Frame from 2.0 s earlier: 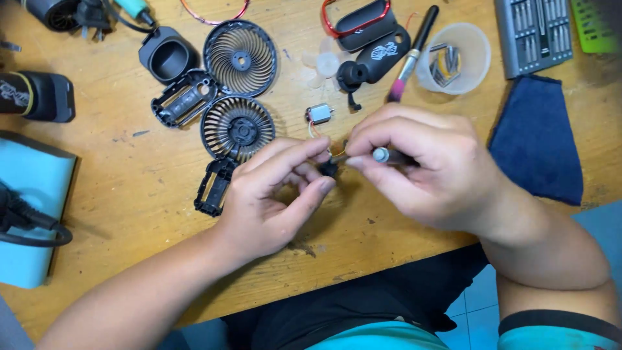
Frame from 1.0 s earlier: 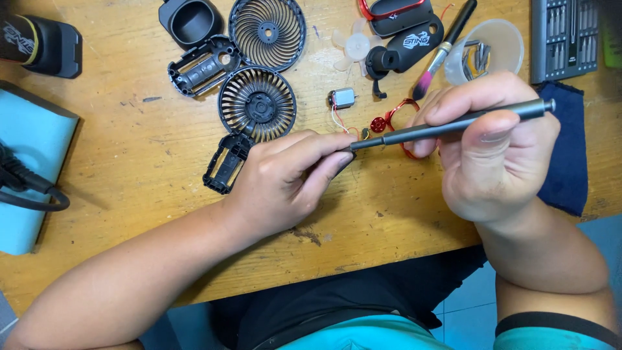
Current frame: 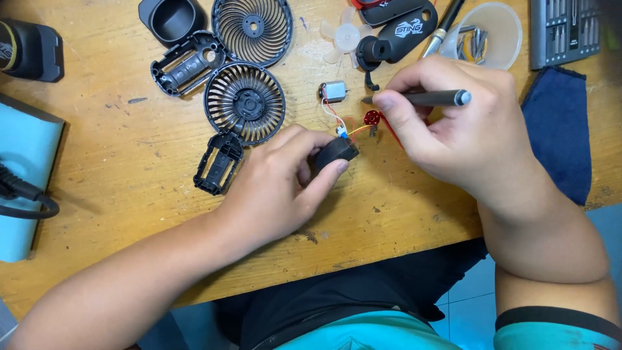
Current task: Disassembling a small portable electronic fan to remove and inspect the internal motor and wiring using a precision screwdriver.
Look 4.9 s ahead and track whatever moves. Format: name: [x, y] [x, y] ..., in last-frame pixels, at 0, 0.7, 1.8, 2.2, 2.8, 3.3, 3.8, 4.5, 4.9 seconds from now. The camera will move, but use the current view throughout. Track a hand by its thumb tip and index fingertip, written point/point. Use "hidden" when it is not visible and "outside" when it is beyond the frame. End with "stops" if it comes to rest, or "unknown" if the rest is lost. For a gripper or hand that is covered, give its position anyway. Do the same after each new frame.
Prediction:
gray precision screwdriver: [423, 98] [435, 182] [374, 195] [384, 194] [409, 193] [394, 194] [404, 197] [408, 70] [388, 70]
black battery with wires: [332, 156] [328, 130] [320, 122] [321, 125] [327, 133] [326, 131] [329, 137] [322, 141] [319, 143]
small silver motor: [332, 91] [316, 94] [315, 94] [314, 96] [316, 97] [314, 98] [319, 100] stops
small black battery cover: hidden [328, 120] [320, 110] [324, 113] [334, 122] [332, 119] [357, 118] [353, 35] [357, 38]
tiny orange rubber cap: hidden hidden hidden hidden hidden hidden [340, 137] [326, 142] [321, 144]
tiny orange rubber cap: hidden hidden hidden hidden hidden hidden [335, 128] [328, 133] [326, 136]
left hand: [340, 168]/[338, 147] [332, 151]/[327, 128] [327, 141]/[312, 132] [329, 145]/[312, 136] [336, 150]/[324, 135] [335, 148]/[321, 135] [337, 156]/[331, 134] [324, 155]/[322, 140] [328, 163]/[329, 133]
right hand: [380, 91]/[393, 99] [392, 175]/[384, 149] [351, 176]/[340, 160] [351, 172]/[349, 149] [367, 178]/[360, 154] [360, 177]/[354, 152] [361, 175]/[359, 147] [368, 68]/[374, 63] [364, 81]/[367, 68]

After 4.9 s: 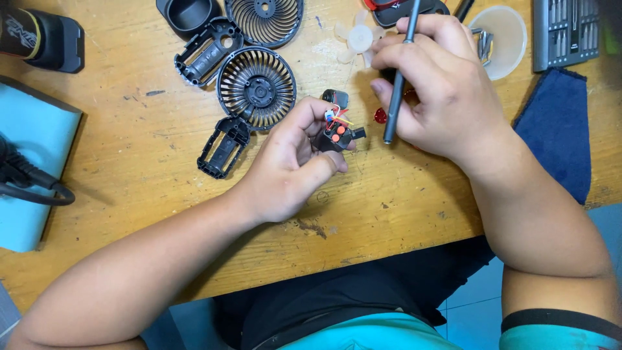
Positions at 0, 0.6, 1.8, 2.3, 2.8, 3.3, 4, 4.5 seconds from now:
gray precision screwdriver: [401, 68] [497, 122] [448, 178] [466, 115] [468, 122] [463, 100] [463, 102] [459, 99]
small silver motor: [335, 99] [340, 87] [335, 91] [347, 94] stops
left hand: [342, 157]/[344, 128] [348, 151]/[352, 114] [347, 156]/[353, 118] [348, 154]/[356, 117] [353, 155]/[355, 117] [356, 155]/[356, 120] [354, 154]/[350, 114] [357, 153]/[351, 115]
right hand: [378, 79]/[382, 66] [446, 117]/[427, 106] [389, 162]/[385, 146] [408, 124]/[393, 122] [410, 126]/[399, 121] [408, 107]/[392, 113] [413, 111]/[396, 112] [411, 107]/[395, 106]

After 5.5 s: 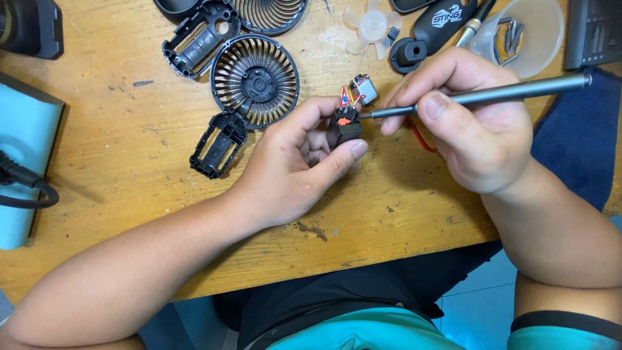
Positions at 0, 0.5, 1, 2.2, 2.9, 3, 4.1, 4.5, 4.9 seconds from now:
gray precision screwdriver: [476, 97] [470, 118] [514, 125] [449, 108] [451, 109] [452, 105] [487, 101] [413, 111] [385, 105]
black battery with wires: [344, 126] [338, 130] [329, 127] [335, 120] [335, 124] [336, 123] [332, 116] [324, 115] [330, 125]
small silver motor: [363, 88] [367, 87] [361, 87] [354, 85] [355, 84] [356, 84] [358, 81] [355, 86] [349, 87]
tiny orange rubber cap: [341, 122] [342, 119] [331, 125] [329, 118] [333, 122] [336, 118] [342, 131] [345, 136] [345, 136]
tiny orange rubber cap: [347, 121] hidden hidden hidden hidden hidden [384, 103] stops
black fan grille with handle frame: [254, 84] [250, 83] [242, 74] stops
left hand: [360, 152]/[358, 113] [361, 146]/[350, 117] [353, 144]/[341, 113] [351, 142]/[349, 100] [353, 143]/[351, 102] [354, 145]/[352, 100] [346, 140]/[342, 93] [331, 138]/[347, 97] [338, 154]/[355, 111]
right hand: [424, 100]/[404, 98] [408, 115]/[394, 109] [437, 108]/[427, 114] [396, 115]/[378, 107] [398, 116]/[378, 108] [401, 114]/[379, 106] [431, 74]/[429, 63] [365, 124]/[384, 80] [343, 118]/[370, 82]

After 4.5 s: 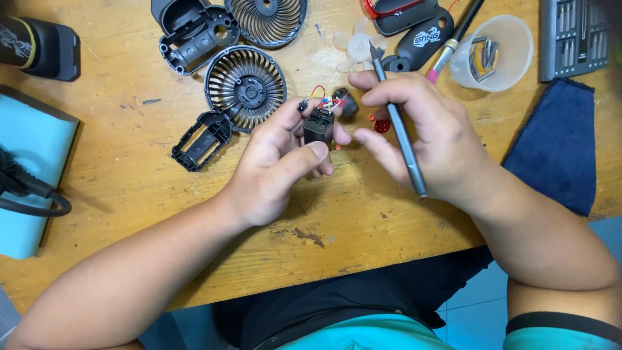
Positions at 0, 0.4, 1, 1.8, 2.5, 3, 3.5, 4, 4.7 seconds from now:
gray precision screwdriver: [398, 123] [374, 118] [428, 109] [417, 115] [395, 152] [377, 153] [453, 120] [374, 129] [401, 105]
black battery with wires: [318, 128] [323, 137] [325, 124] [325, 130] [318, 163] [345, 176] [351, 152] [357, 168] [353, 168]
small silver motor: [345, 102] [339, 103] [394, 103] [392, 114] [366, 153] [348, 151] [342, 137] [341, 199] [341, 156]
tiny orange rubber cap: [337, 147] [337, 147] [337, 147] [337, 147] hidden hidden hidden [329, 131] [350, 115]
left hand: [324, 149]/[339, 112] [331, 163]/[345, 124] [336, 148]/[332, 88] [327, 150]/[330, 94] [334, 152]/[334, 112] [346, 161]/[358, 101] [338, 149]/[355, 120] [344, 200]/[364, 199] [337, 163]/[355, 149]
right hand: [356, 136]/[370, 96] [336, 131]/[359, 98] [369, 126]/[419, 96] [381, 110]/[407, 99] [360, 162]/[376, 152] [346, 159]/[359, 152] [410, 117]/[422, 93] [345, 133]/[343, 134] [361, 105]/[379, 104]

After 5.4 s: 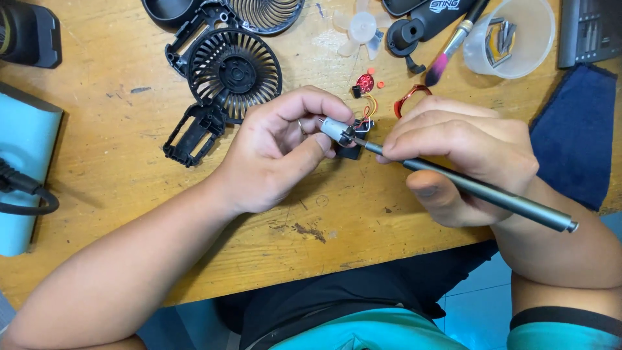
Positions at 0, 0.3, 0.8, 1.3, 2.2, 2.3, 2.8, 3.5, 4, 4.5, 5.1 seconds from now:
gray precision screwdriver: [466, 185] [469, 190] [472, 180] [484, 146] [485, 151] [485, 150] [481, 144] [494, 160] [492, 152] [487, 153] [521, 140]
black battery with wires: [349, 149] [349, 148] [354, 149] hidden hidden hidden hidden [345, 126] [343, 127] [339, 130] [342, 124]
small silver motor: [337, 130] [338, 132] [346, 138] [341, 137] [343, 157] [343, 157] [343, 160] [349, 158] [348, 161] [346, 162] [342, 150]
left hand: [331, 138]/[347, 118] [337, 145]/[347, 116] [352, 152]/[355, 123] [350, 149]/[345, 124] [352, 169]/[345, 143] [352, 169]/[345, 143] [350, 173]/[343, 147] [359, 171]/[354, 140] [357, 176]/[351, 148] [354, 176]/[349, 149] [351, 167]/[343, 133]
right hand: [419, 182]/[389, 154] [421, 185]/[392, 155] [417, 159]/[395, 155] [406, 158]/[407, 138] [438, 159]/[428, 146] [437, 157]/[429, 144] [440, 155]/[429, 144] [444, 166]/[436, 152] [453, 162]/[434, 147] [449, 162]/[429, 149] [552, 144]/[507, 133]

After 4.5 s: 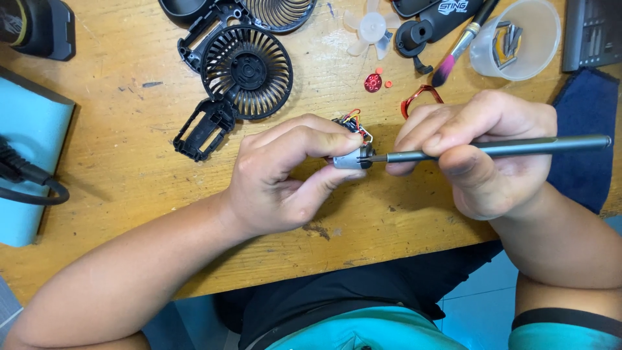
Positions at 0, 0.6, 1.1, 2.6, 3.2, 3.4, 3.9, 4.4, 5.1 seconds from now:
gray precision screwdriver: [491, 150] [525, 137] [503, 163] [484, 123] [489, 119] [494, 154] [490, 125] [492, 125] [503, 111]
black battery with wires: [346, 125] [349, 120] hidden [359, 113] [356, 111] [356, 111] [354, 112] [354, 112] [360, 117]
small silver motor: [352, 157] [348, 145] [347, 122] [342, 129] [349, 133] [349, 133] [349, 136] stops
left hand: [359, 172]/[355, 145] [356, 162]/[349, 129] [337, 138]/[351, 106] [347, 150]/[354, 115] [351, 155]/[361, 123] [351, 154]/[361, 122] [349, 156]/[364, 126] stops
right hand: [454, 158]/[433, 145] [555, 141]/[511, 130] [469, 171]/[450, 148] [414, 127]/[411, 121] [433, 120]/[424, 119] [423, 146]/[416, 141] [425, 129]/[418, 125] [424, 141]/[417, 128] [471, 111]/[456, 107]

